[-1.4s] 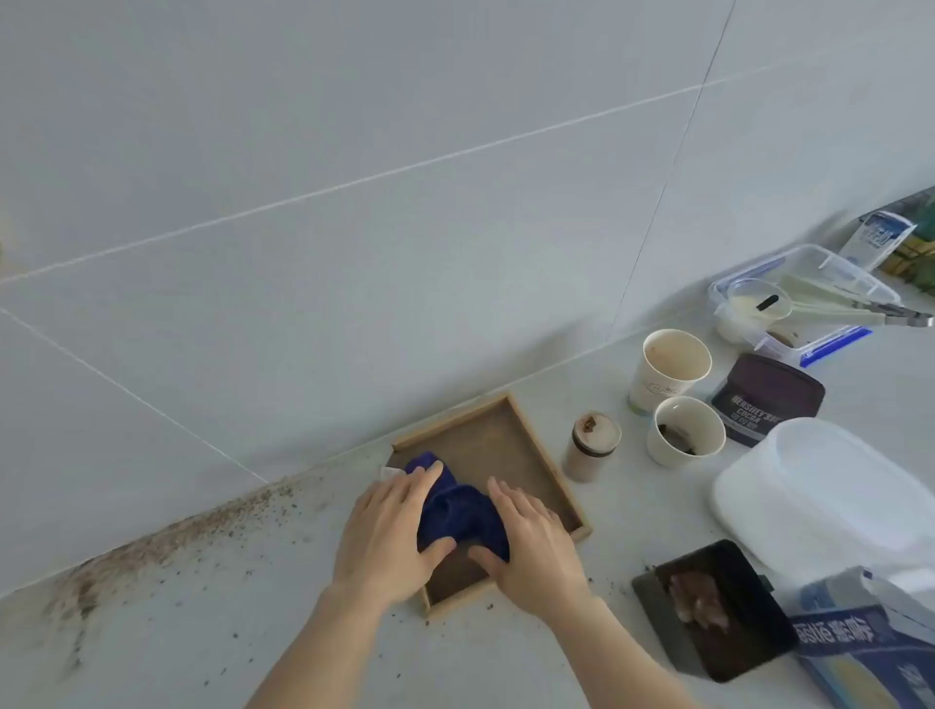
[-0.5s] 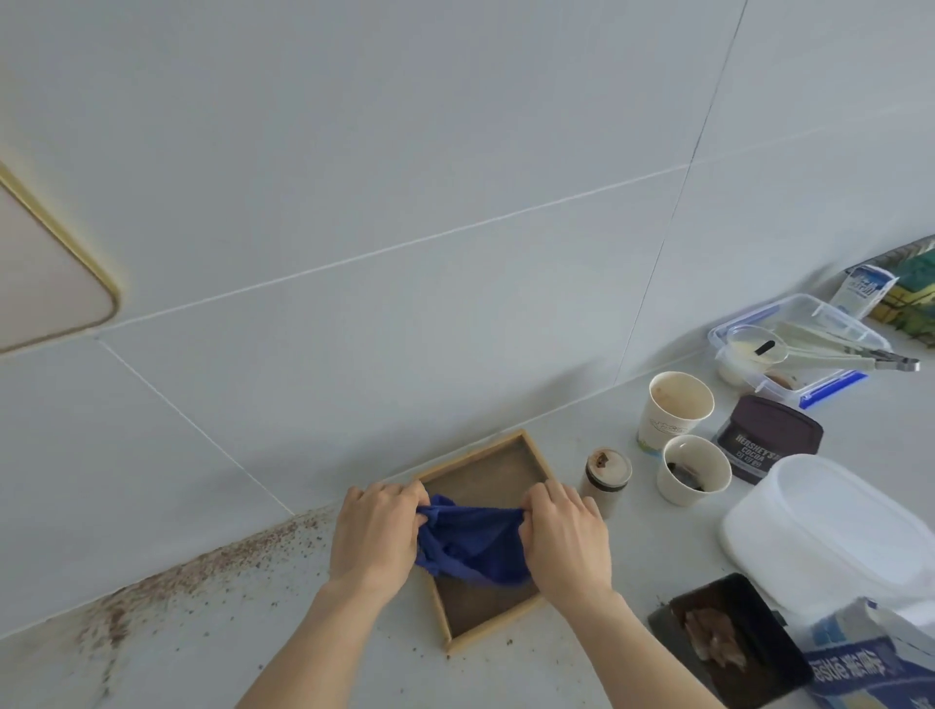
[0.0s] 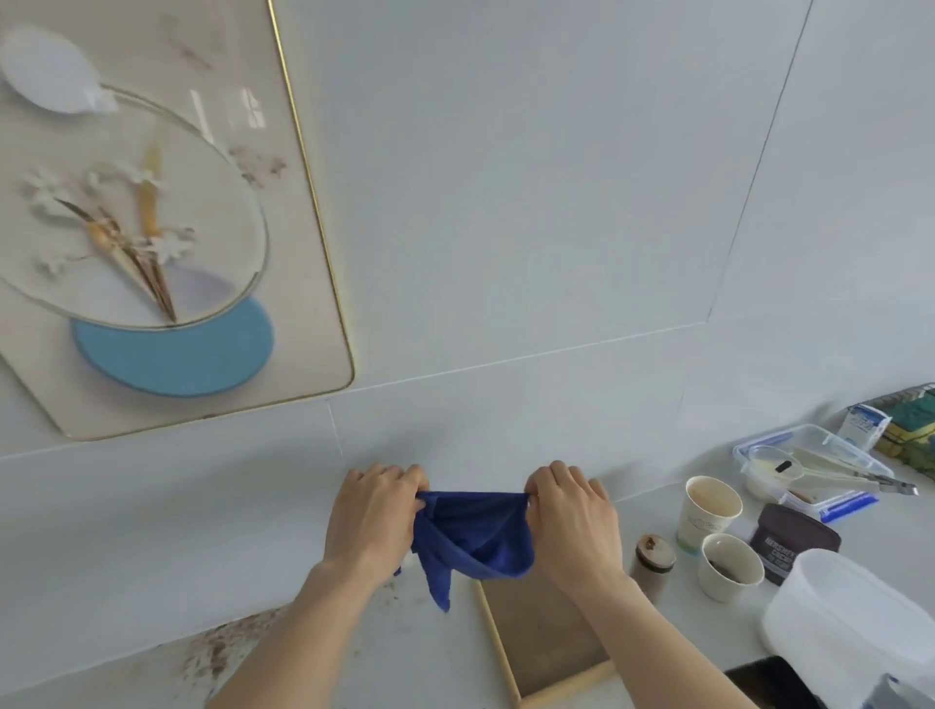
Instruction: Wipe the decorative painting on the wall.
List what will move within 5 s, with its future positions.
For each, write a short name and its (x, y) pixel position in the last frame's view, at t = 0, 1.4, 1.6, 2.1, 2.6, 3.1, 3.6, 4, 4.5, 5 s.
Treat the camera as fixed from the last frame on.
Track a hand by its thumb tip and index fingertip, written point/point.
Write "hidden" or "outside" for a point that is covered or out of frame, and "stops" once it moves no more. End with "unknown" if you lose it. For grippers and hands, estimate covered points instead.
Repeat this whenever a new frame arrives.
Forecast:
blue rag: (470, 537) (193, 480) (251, 422) (236, 243) (292, 337) (275, 248) (264, 181) (268, 133) (321, 244) (235, 45)
left hand: (409, 494)/(419, 496) (179, 336)/(173, 333) (197, 378)/(200, 348) (174, 243)/(147, 170) (189, 237)/(150, 168) (187, 236)/(144, 166) (189, 235)/(147, 166) (188, 236)/(145, 163) (181, 234)/(143, 161) (206, 210)/(110, 98)
right hand: (550, 517)/(539, 511) (259, 391)/(187, 406) (272, 347)/(260, 351) (267, 260)/(237, 223) (300, 352)/(275, 335) (306, 264)/(281, 238) (292, 201)/(263, 167) (293, 165)/(273, 120) (354, 261)/(318, 240) (256, 64)/(235, 7)

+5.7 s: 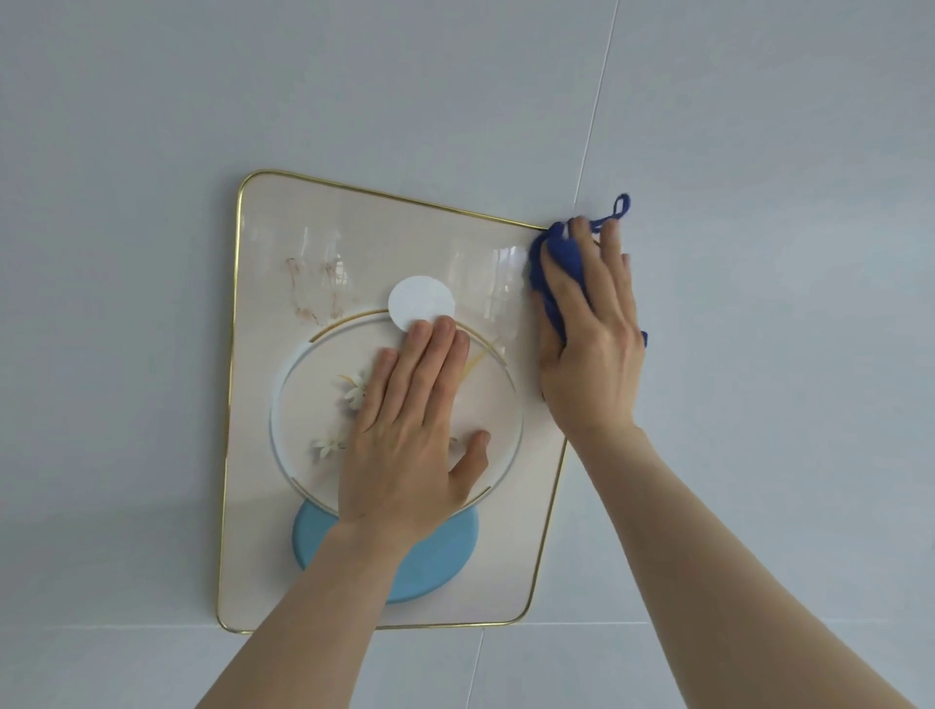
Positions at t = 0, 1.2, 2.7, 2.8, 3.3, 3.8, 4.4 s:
blue rag: (561, 275) (456, 386) (366, 279) (362, 289) (396, 315) (375, 363) (365, 569)
left hand: (474, 426)/(447, 334) (365, 393)/(276, 290) (341, 434)/(220, 322) (340, 434)/(220, 322) (336, 432)/(222, 325) (336, 431)/(217, 324) (308, 477)/(208, 324)
right hand: (558, 291)/(554, 254) (435, 356)/(446, 324) (346, 273)/(306, 235) (335, 292)/(293, 260) (392, 326)/(360, 292) (354, 376)/(328, 355) (372, 504)/(333, 508)

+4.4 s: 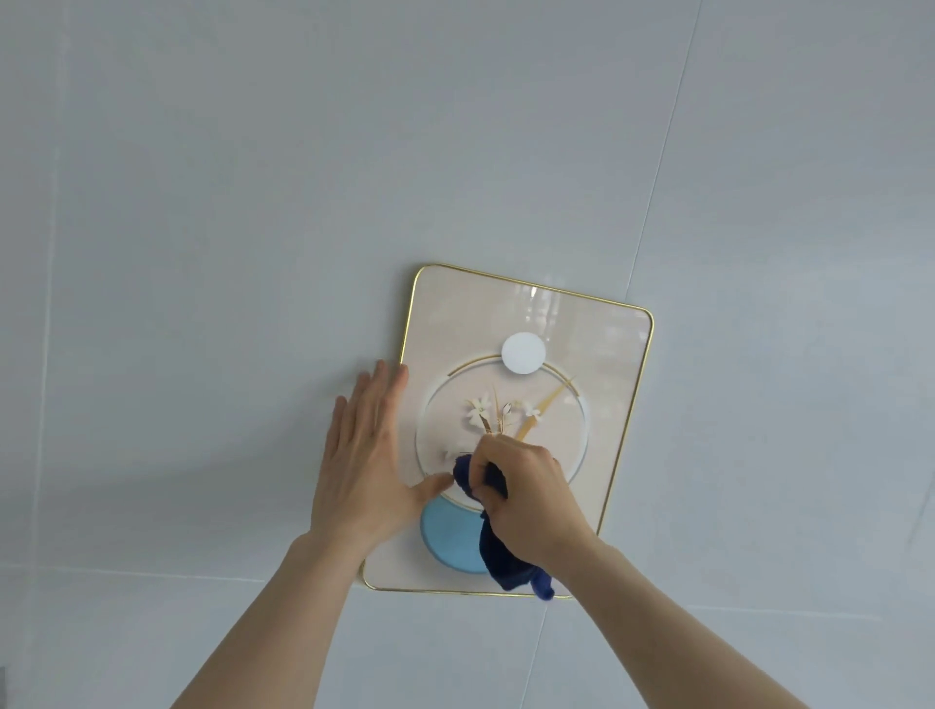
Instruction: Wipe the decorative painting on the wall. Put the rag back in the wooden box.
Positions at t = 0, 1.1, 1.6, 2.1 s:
blue rag: (503, 529) outside outside outside
left hand: (457, 469)/(396, 365) (601, 626)/(601, 621) outside outside
right hand: (500, 488)/(482, 488) (652, 658)/(636, 638) outside outside

